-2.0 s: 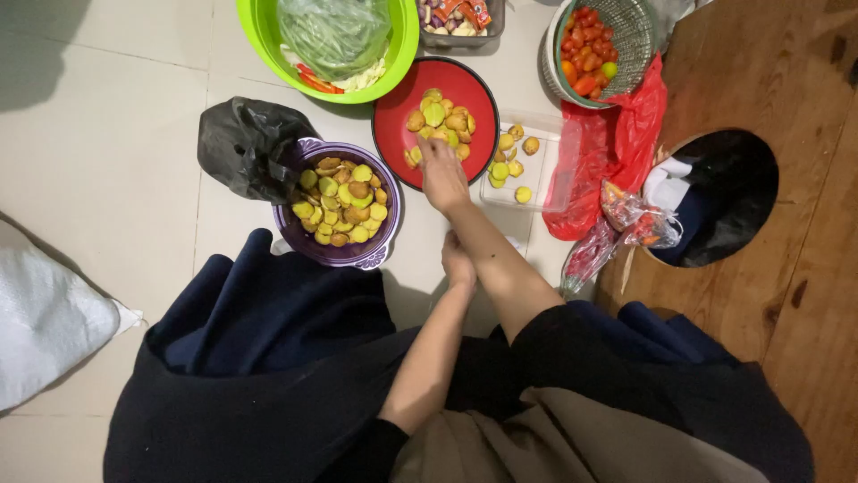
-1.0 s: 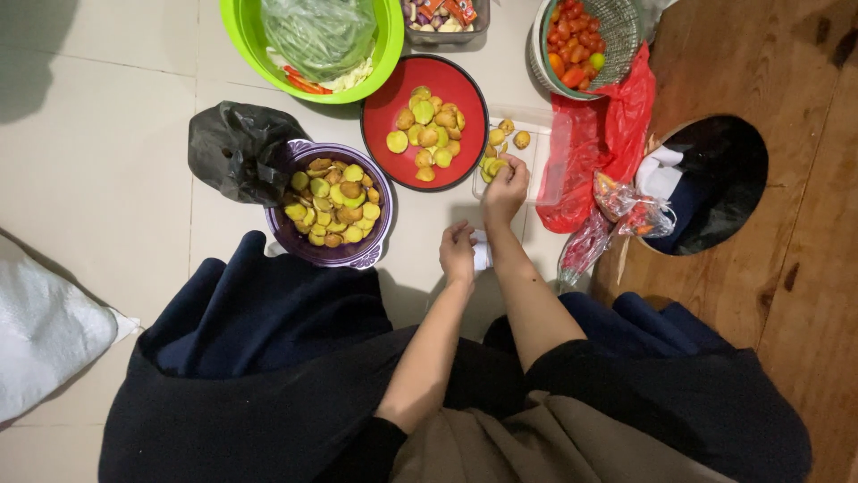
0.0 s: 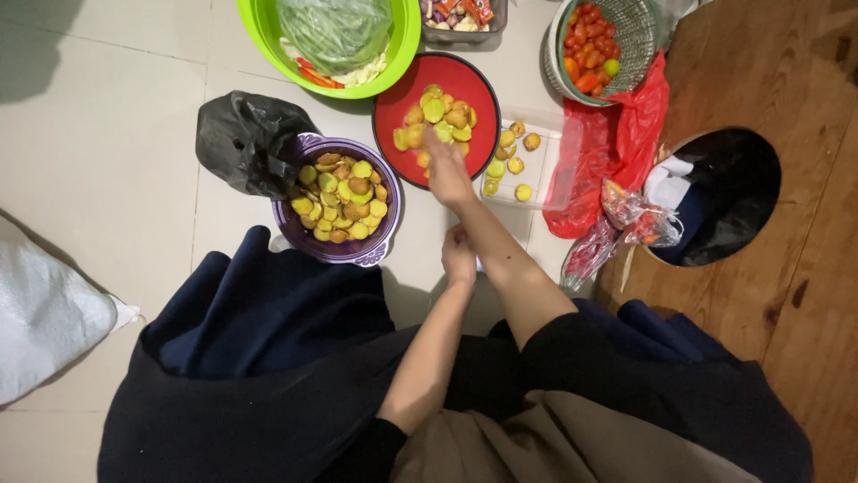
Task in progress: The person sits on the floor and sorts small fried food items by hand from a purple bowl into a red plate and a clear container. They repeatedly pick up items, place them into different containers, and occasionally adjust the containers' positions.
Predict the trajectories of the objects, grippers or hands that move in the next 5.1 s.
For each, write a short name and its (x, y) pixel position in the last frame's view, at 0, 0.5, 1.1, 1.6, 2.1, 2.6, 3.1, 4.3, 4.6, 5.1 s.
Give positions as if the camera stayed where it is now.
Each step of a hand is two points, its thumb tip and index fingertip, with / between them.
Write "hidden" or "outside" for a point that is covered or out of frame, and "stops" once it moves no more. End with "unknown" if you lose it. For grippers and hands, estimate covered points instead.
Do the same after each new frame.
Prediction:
yellow potato slice: hidden hidden hidden hidden hidden hidden hidden hidden (433, 113) (474, 127)
right hand: (439, 164)/(428, 128) (465, 163)/(467, 131) (474, 156)/(461, 138) (456, 171)/(443, 150) (457, 162)/(447, 147) (467, 144)/(459, 109) (451, 138)/(437, 98) (428, 112)/(431, 90) (439, 99)/(439, 95) (480, 129)/(476, 119)

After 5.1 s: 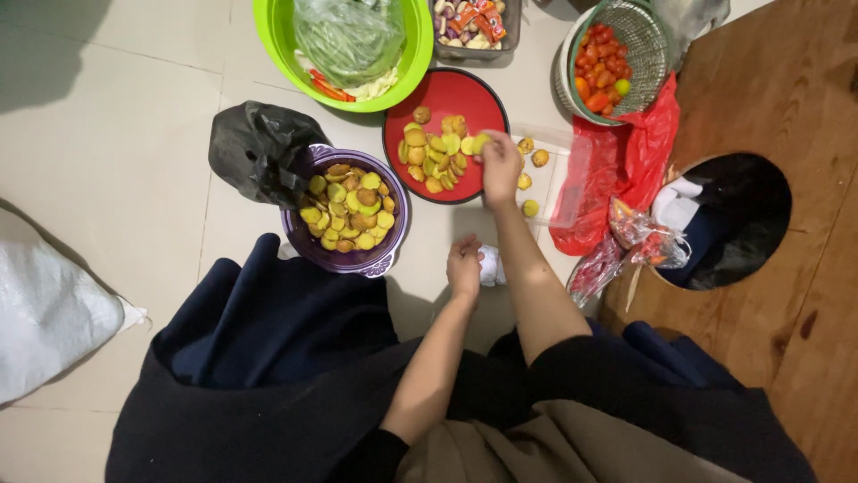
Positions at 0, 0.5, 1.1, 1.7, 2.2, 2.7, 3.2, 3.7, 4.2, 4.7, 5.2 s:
yellow potato slice: (481, 142) (507, 155) (539, 171) stops
yellow potato slice: hidden hidden hidden hidden (449, 162) (518, 172) (534, 176) stops
right hand: (487, 145)/(484, 134) (495, 155)/(505, 136) (440, 148)/(441, 127) (402, 157)/(401, 142) (463, 163)/(452, 146) (518, 175)/(516, 158) (431, 180)/(438, 152) (442, 186)/(436, 177) (460, 167)/(457, 137) (438, 178)/(417, 149) (475, 154)/(470, 117)

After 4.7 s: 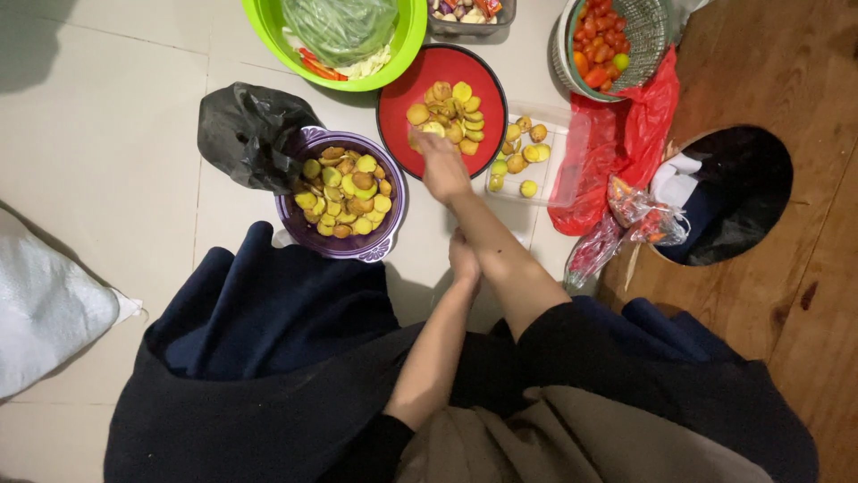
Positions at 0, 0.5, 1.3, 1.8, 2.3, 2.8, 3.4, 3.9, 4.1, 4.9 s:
yellow potato slice: hidden hidden hidden hidden hidden (466, 148) (534, 175) stops
yellow potato slice: hidden hidden hidden hidden hidden hidden hidden (451, 155) (470, 159) (518, 161)
right hand: (434, 162)/(413, 131) (473, 136)/(467, 97) (514, 154)/(522, 144) (451, 172)/(424, 153) (480, 134)/(476, 131) (458, 157)/(465, 141) (485, 161)/(487, 144) (453, 159)/(454, 151) (468, 162)/(473, 152) (431, 172)/(432, 156)

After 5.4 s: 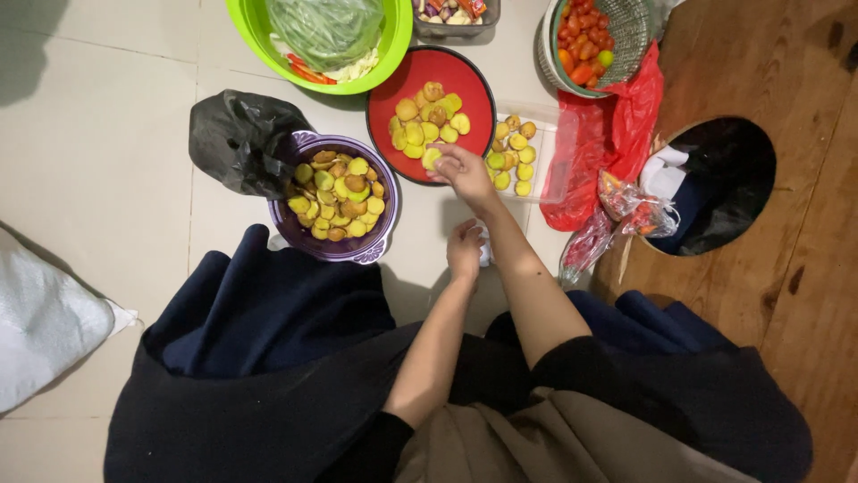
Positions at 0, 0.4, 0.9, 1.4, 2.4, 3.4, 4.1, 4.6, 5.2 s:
yellow potato slice: (432, 158) (482, 142) (517, 156) (522, 141) hidden hidden hidden hidden hidden
yellow potato slice: hidden hidden hidden hidden (507, 145) (517, 163) hidden hidden hidden
yellow potato slice: hidden hidden hidden hidden hidden hidden hidden (441, 134) (498, 128)
right hand: (438, 163)/(432, 146) (486, 147)/(486, 133) (530, 156)/(529, 140) (459, 130)/(458, 86) (511, 151)/(514, 137) (450, 152)/(439, 138) (417, 135)/(407, 116) (435, 139)/(440, 134) (505, 132)/(508, 124)

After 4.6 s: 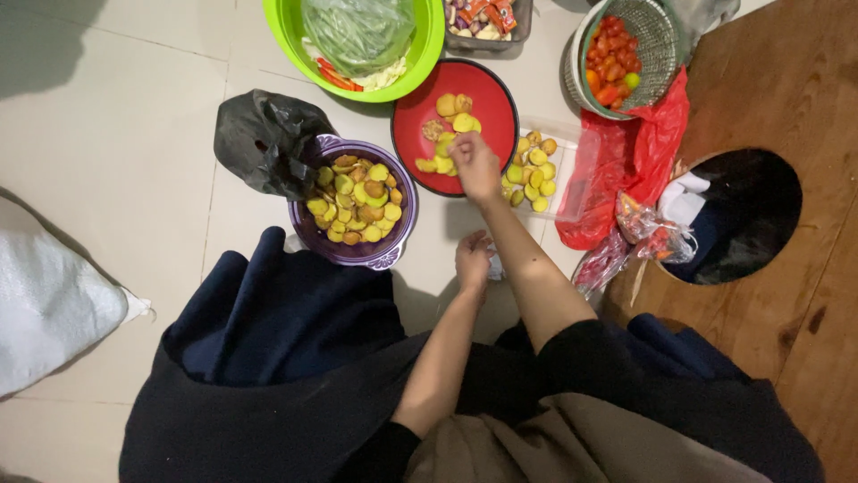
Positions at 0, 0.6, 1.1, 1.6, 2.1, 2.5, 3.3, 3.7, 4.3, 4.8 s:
yellow potato slice: (459, 145) (515, 142) (538, 158) (538, 158) hidden hidden hidden hidden hidden hidden
right hand: (451, 150)/(457, 145) (522, 146)/(526, 138) (481, 162)/(482, 152) (457, 173)/(467, 164) (505, 166)/(527, 162) (373, 201)/(360, 184) (384, 219)/(372, 202) (377, 193)/(384, 183) (372, 213)/(367, 203) (384, 206)/(383, 192)

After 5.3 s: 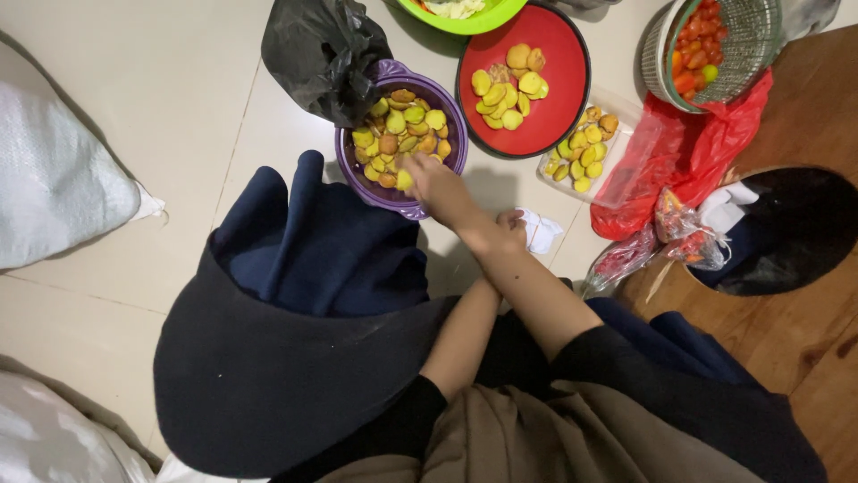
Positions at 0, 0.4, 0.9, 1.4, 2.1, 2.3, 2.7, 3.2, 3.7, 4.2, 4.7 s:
purple plastic colander bowl: (401, 140) (401, 140) (401, 140) (401, 140) (412, 136) (409, 133) (409, 133) (409, 133) (409, 133) (409, 133) (425, 140)
yellow potato slice: hidden hidden hidden hidden (448, 149) (455, 157) (527, 148) (586, 176) (604, 174) (613, 168) (613, 168)
left hand: (524, 221)/(520, 211) (525, 213)/(523, 204) (518, 218)/(514, 209) (518, 217)/(513, 207) (540, 225)/(530, 211) (539, 222)/(529, 216) (530, 219)/(520, 220) (531, 224)/(532, 215) (530, 219)/(529, 210) (456, 210)/(458, 208) (461, 193)/(428, 207)
right hand: (408, 188)/(403, 159) (437, 141)/(434, 131) (400, 184)/(389, 168) (398, 188)/(382, 176) (458, 138)/(448, 138) (466, 149)/(457, 139) (519, 162)/(527, 136) (593, 181)/(598, 154) (634, 177)/(631, 167) (491, 153)/(498, 149) (541, 168)/(542, 154)

